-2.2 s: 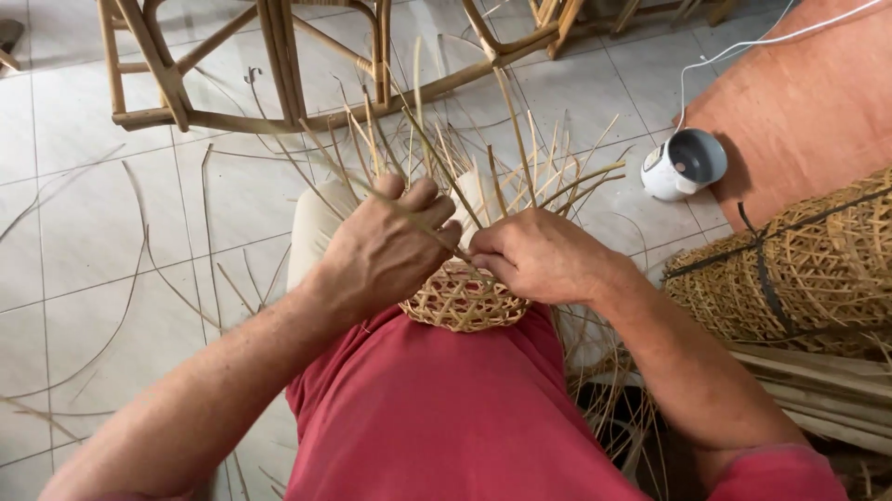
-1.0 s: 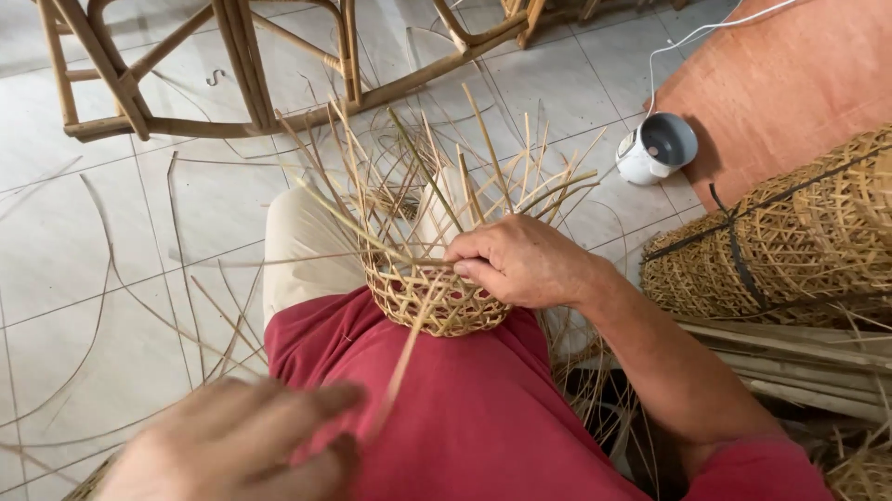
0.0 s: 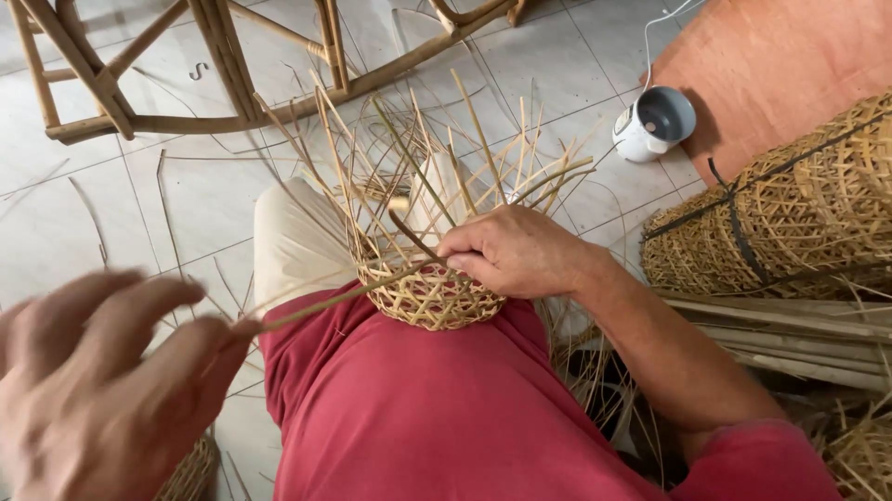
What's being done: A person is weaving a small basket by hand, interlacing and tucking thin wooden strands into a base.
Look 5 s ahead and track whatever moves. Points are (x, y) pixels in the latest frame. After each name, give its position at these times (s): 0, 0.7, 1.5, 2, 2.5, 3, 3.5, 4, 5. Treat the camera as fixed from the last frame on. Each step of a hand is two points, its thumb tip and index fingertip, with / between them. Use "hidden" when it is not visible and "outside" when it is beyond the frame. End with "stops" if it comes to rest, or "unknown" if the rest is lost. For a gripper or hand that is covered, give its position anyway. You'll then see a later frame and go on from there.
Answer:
left hand: (241, 344)/(198, 355) (391, 276)/(398, 246) (415, 261)/(419, 263) (409, 270)/(404, 276) (416, 262)/(415, 271) (413, 257)/(397, 280) (415, 252)/(403, 276) (421, 256)/(406, 278) (416, 256)/(418, 264)
right hand: (462, 259)/(448, 264) (456, 269)/(449, 276) (453, 263)/(451, 262) (435, 281)/(456, 269) (443, 278)/(456, 268) (444, 260)/(456, 272) (461, 259)/(444, 224) (430, 244)/(415, 205) (484, 200)/(477, 186)

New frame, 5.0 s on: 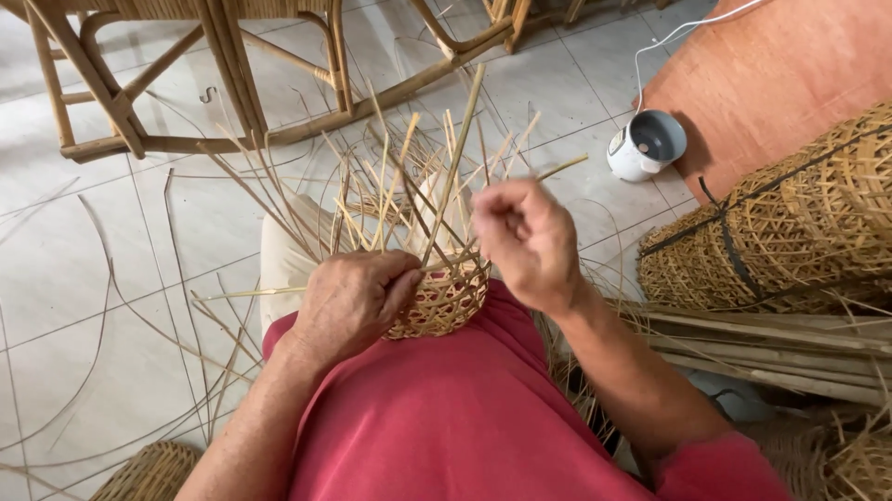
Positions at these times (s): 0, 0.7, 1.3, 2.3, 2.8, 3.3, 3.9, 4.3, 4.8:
left hand: (414, 271)/(417, 279) (411, 272)/(406, 282) (414, 275)/(403, 294) (417, 278)/(405, 297) (420, 276)/(407, 295) (405, 277)/(407, 267) (322, 299)/(320, 257) (363, 304)/(365, 271) (418, 261)/(426, 255)
right hand: (478, 217)/(471, 204) (457, 252)/(414, 253) (449, 262)/(415, 252) (452, 251)/(425, 269) (457, 257)/(432, 270) (438, 270)/(433, 267) (438, 272)/(430, 273) (436, 272)/(427, 271) (440, 269)/(437, 273)

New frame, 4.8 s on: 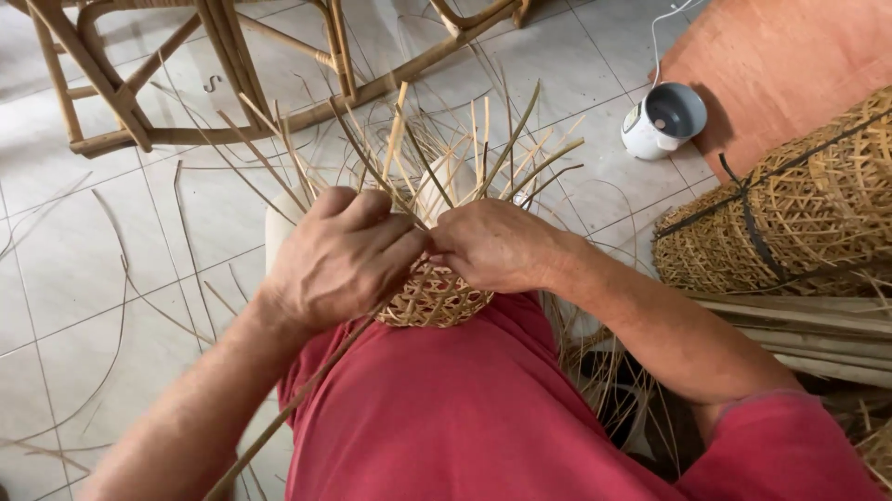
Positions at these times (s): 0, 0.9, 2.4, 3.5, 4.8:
left hand: (417, 241)/(425, 234) (400, 240)/(392, 237) (391, 284)/(383, 269) (404, 262)/(413, 265) (406, 258)/(408, 251)

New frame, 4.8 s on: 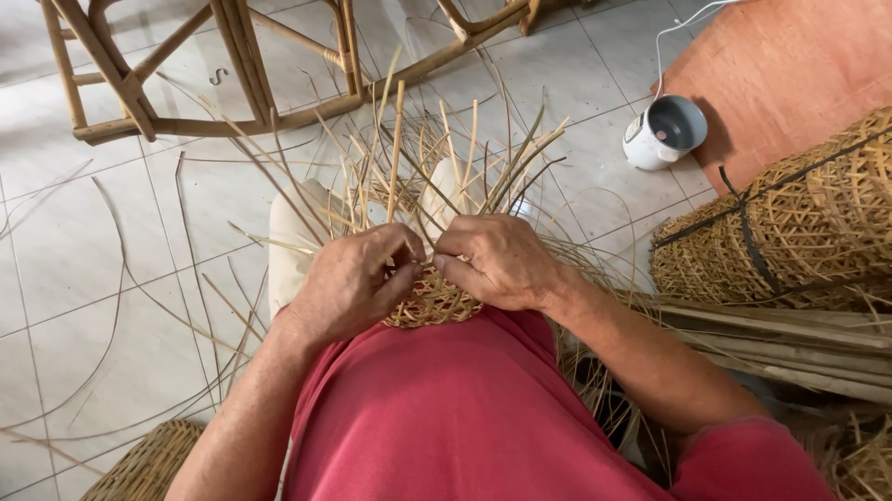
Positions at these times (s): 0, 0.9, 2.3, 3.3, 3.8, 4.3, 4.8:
left hand: (415, 261)/(416, 254) (404, 269)/(417, 259) (404, 263)/(417, 254) (413, 266)/(417, 263) (411, 264)/(417, 254) (412, 316)/(401, 314) (396, 282)/(427, 256)
right hand: (439, 255)/(450, 264) (440, 259)/(444, 261) (448, 263)/(439, 248) (453, 251)/(416, 234) (443, 271)/(447, 264) (443, 262)/(434, 267) (437, 260)/(431, 265)

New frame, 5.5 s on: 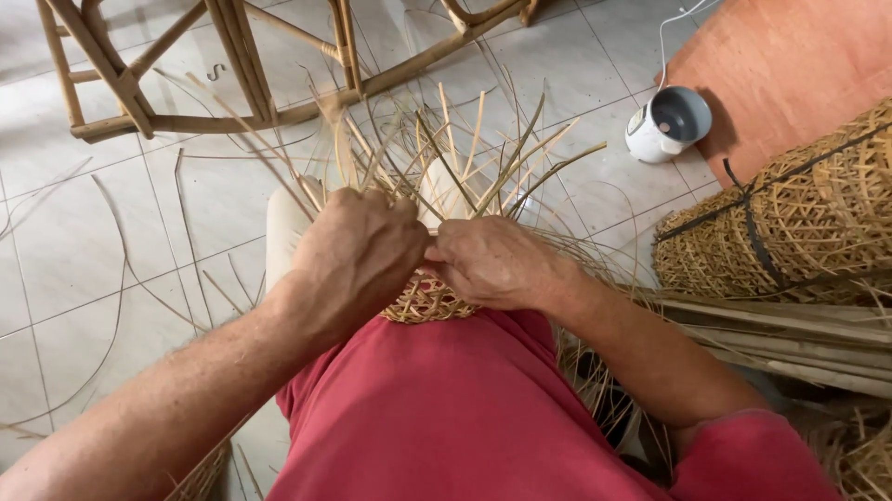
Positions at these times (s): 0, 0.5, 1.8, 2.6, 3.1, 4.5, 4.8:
small unfinished woven basket: (425, 287) (419, 277) (415, 274) (422, 282) (421, 284) (448, 283) (424, 284)
left hand: (373, 255)/(369, 240) (348, 261)/(348, 270) (366, 321)/(364, 303) (401, 263)/(402, 250) (394, 255)/(374, 279) (427, 259)/(427, 248) (399, 264)/(407, 251)
right hand: (430, 254)/(436, 264) (439, 260)/(454, 270) (443, 264)/(445, 271) (441, 265)/(432, 269) (433, 270)/(434, 263) (470, 262)/(464, 257) (449, 255)/(440, 253)

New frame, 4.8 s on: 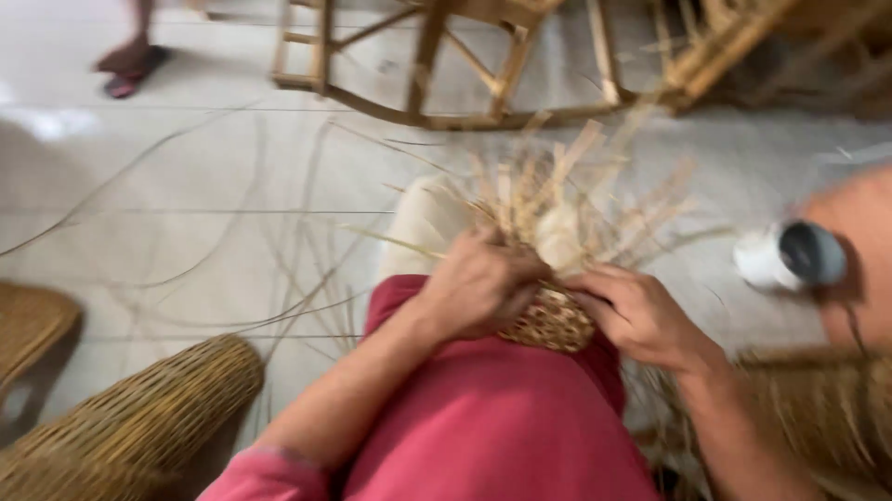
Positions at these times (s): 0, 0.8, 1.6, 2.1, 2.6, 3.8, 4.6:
small unfinished woven basket: (544, 313) (552, 313) (551, 310) (545, 287) (553, 299) (543, 308) (549, 309)
left hand: (531, 287)/(542, 277) (532, 293)/(532, 297) (558, 272)/(538, 286) (530, 266)/(525, 268) (538, 276)/(529, 280) (545, 277)/(523, 290) (545, 289)/(536, 286)
right hand: (576, 297)/(565, 291) (575, 290)/(564, 301) (562, 299)/(565, 289) (641, 291)/(650, 257) (589, 307)/(624, 260) (581, 307)/(577, 287) (580, 288)/(574, 254)

